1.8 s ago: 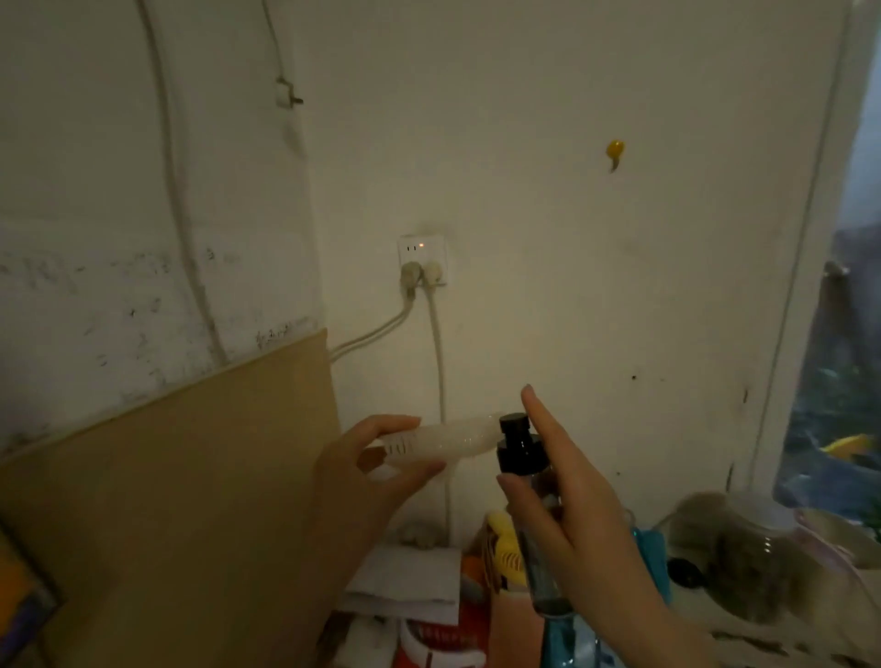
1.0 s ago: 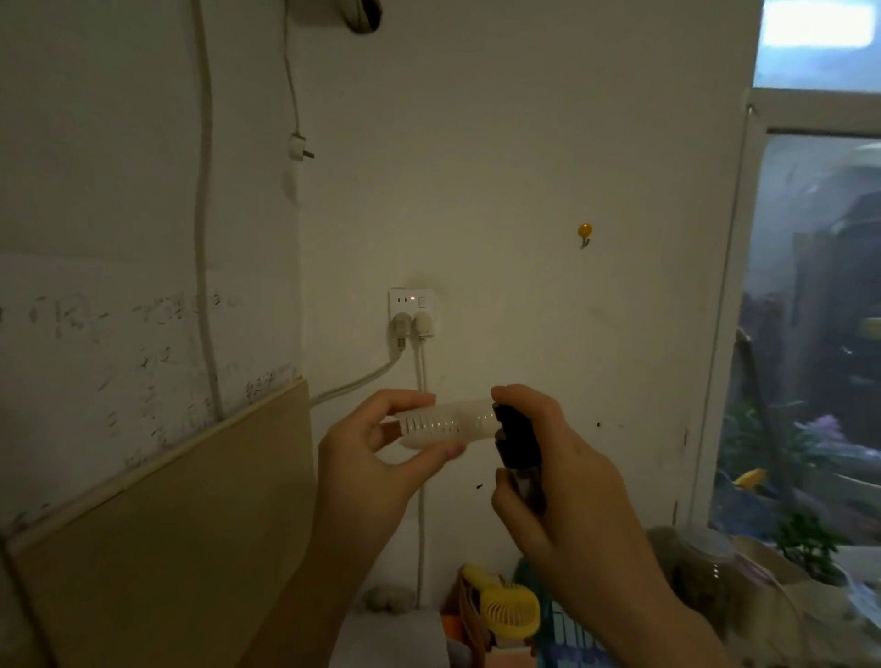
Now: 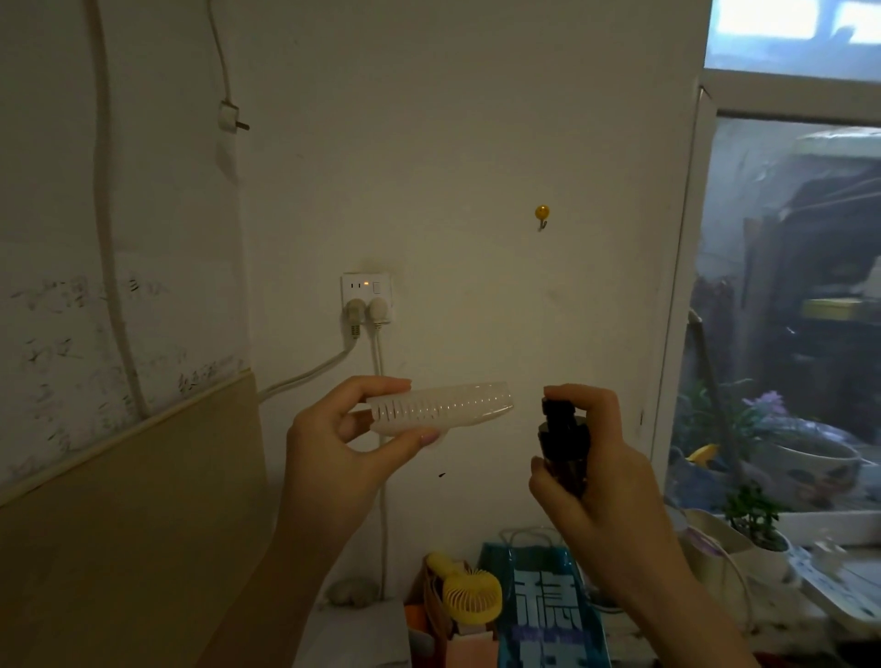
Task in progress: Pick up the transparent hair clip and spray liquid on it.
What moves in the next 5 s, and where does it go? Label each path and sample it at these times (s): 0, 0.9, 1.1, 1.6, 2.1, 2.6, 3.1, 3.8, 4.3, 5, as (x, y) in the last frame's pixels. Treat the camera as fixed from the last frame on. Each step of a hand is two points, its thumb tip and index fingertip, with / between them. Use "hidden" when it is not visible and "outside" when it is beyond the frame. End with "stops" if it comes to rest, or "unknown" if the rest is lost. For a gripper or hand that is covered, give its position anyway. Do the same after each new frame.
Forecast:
clear spray bottle with black pump: (570, 475) (525, 547) (518, 550) (554, 564) (570, 563) (581, 587) (577, 611) outside outside outside
translucent cream triangular hair clip: (440, 408) (464, 443) (465, 454) (483, 536) (478, 532) (473, 524) (475, 547) outside outside outside
left hand: (434, 439)/(414, 389) (450, 462)/(439, 455) (458, 476)/(449, 471) (474, 473)/(464, 429) (450, 477)/(447, 479) (448, 479)/(436, 482) (451, 495)/(439, 503) (457, 632)/(457, 636) outside outside
right hand: (525, 461)/(546, 402) (492, 497)/(524, 426) (492, 496)/(518, 434) (506, 519)/(516, 455) (527, 518)/(553, 436) (527, 546)/(557, 498) (529, 557)/(550, 517) outside/(573, 653) outside outside

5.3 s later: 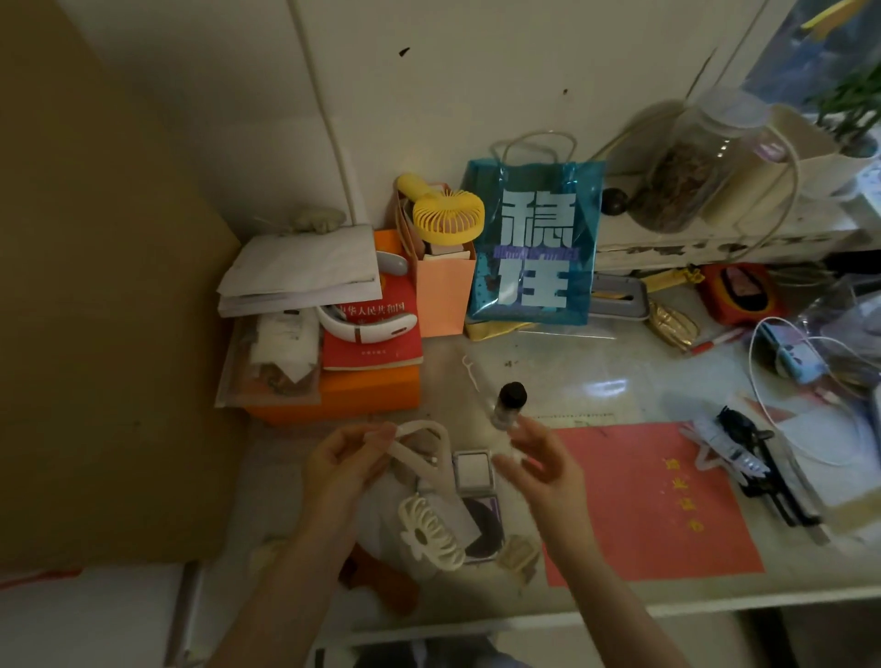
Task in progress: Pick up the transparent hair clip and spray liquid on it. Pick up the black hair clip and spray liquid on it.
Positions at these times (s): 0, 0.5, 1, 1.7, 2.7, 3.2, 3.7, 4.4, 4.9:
translucent cream triangular hair clip: (425, 457) (493, 504) (522, 507) (508, 518) hidden hidden hidden (506, 520) (506, 520)
black toothed claw hair clip: (739, 427) (739, 427) (739, 427) (739, 427) (739, 427) (739, 427) (749, 428) (813, 390) (785, 395)
left hand: (391, 428)/(386, 427) (457, 475)/(454, 474) (499, 504)/(508, 489) (482, 509)/(495, 494) (614, 489)/(634, 442) (728, 497)/(724, 443) (757, 469)/(755, 437) (834, 399)/(843, 368) (832, 398)/(807, 380)
right hand: (491, 463)/(508, 424) (501, 528)/(513, 496) (537, 537)/(541, 518) (519, 542)/(528, 524) (691, 530)/(719, 481) (765, 514)/(779, 465) (785, 514)/(791, 458) (850, 428)/(857, 362) (834, 425)/(834, 366)

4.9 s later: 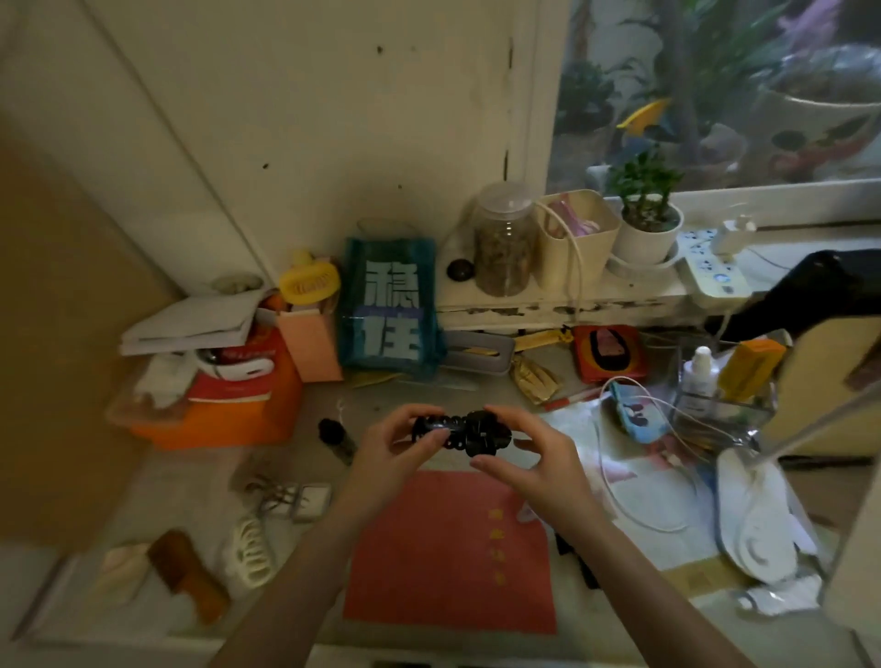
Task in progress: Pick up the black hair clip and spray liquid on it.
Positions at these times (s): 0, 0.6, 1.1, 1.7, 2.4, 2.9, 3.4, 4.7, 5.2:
clear spray bottle with black pump: (337, 441) (337, 441) (336, 445) (258, 405) (52, 178) outside outside outside (30, 52)
black toothed claw hair clip: (463, 432) (249, 449) (194, 453) (169, 383) outside outside outside outside outside
left hand: (448, 431)/(448, 416) (213, 457)/(220, 446) (154, 458)/(159, 447) (124, 392)/(132, 382) outside outside outside outside outside
right hand: (473, 458)/(482, 406) (292, 473)/(320, 409) (307, 451)/(341, 417) (232, 386)/(245, 368) outside outside unknown

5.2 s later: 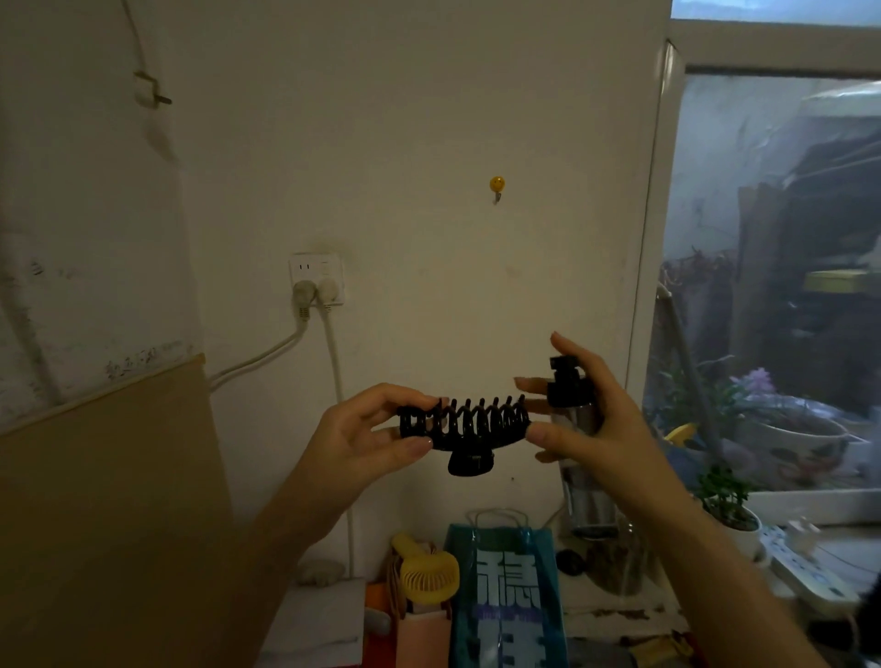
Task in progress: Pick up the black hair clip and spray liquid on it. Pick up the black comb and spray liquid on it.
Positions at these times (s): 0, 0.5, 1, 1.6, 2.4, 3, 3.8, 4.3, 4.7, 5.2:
clear spray bottle with black pump: (581, 448) (564, 487) (537, 550) outside outside outside outside outside outside outside
black toothed claw hair clip: (465, 428) (474, 447) (470, 481) (484, 662) outside outside outside outside stops
left hand: (431, 443)/(437, 406) (442, 452)/(430, 384) (460, 511)/(433, 441) outside/(455, 619) outside outside outside outside outside outside
right hand: (525, 430)/(549, 336) (521, 468)/(532, 392) (496, 517)/(531, 452) outside/(534, 636) outside outside outside outside outside outside

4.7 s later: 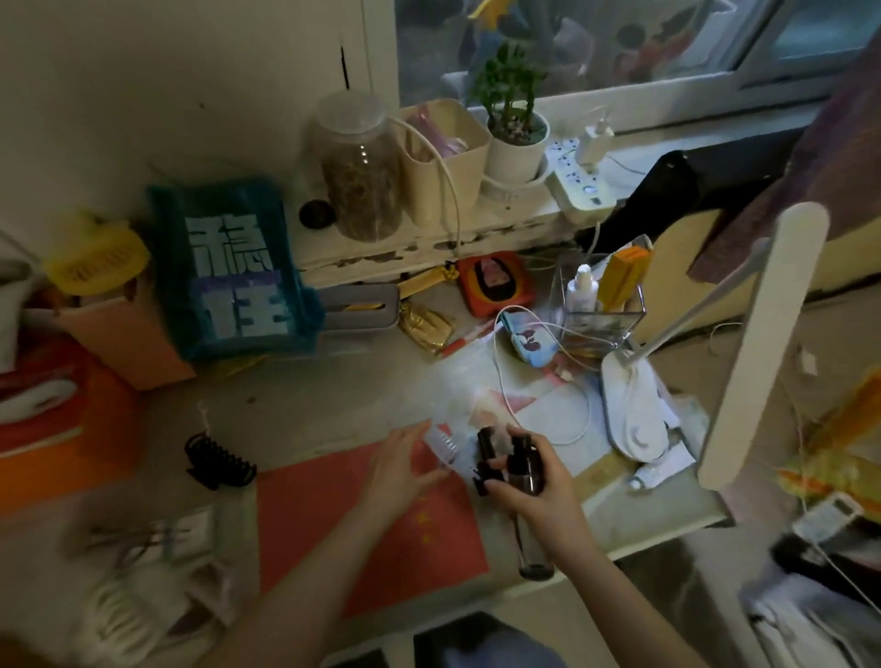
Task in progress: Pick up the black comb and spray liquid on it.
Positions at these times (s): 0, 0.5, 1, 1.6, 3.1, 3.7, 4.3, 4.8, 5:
clear spray bottle with black pump: (529, 505) (557, 484) (546, 444) (455, 385) hidden hidden hidden hidden outside
translucent pale blue star hair clip: (449, 452) (459, 455) (443, 427) (354, 368) hidden hidden hidden hidden hidden
left hand: (450, 472)/(429, 420) (447, 466)/(452, 427) (445, 439)/(432, 407) (349, 379)/(305, 343) unknown
right hand: (485, 484)/(501, 439) (518, 464)/(527, 417) (506, 426)/(517, 378) (401, 372)/(411, 301) unknown

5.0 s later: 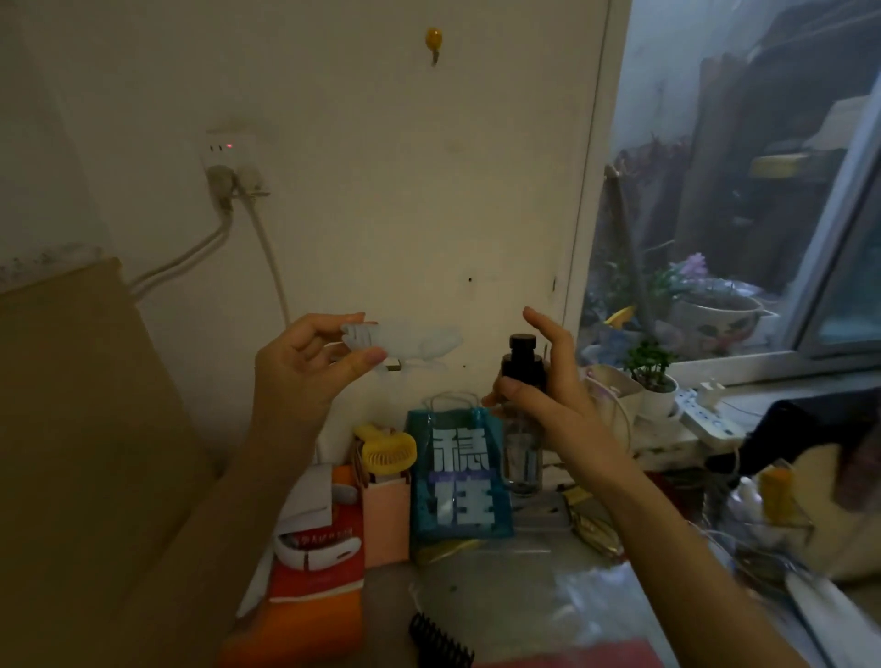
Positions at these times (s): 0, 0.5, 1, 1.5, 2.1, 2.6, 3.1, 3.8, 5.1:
clear spray bottle with black pump: (522, 413) (522, 509) (517, 589) (510, 624) stops
translucent pale blue star hair clip: (401, 344) (445, 464) (445, 560) (445, 608) (467, 630) outside outside outside outside
left hand: (379, 353)/(363, 324) (425, 465)/(413, 444) (425, 571)/(417, 556) (432, 624)/(415, 610) (446, 642)/(437, 621) outside outside outside outside/(708, 636)
right hand: (504, 378)/(522, 307) (513, 510)/(510, 476) (515, 595)/(514, 565) (505, 636)/(505, 599) (528, 641)/(532, 594) outside outside outside outside

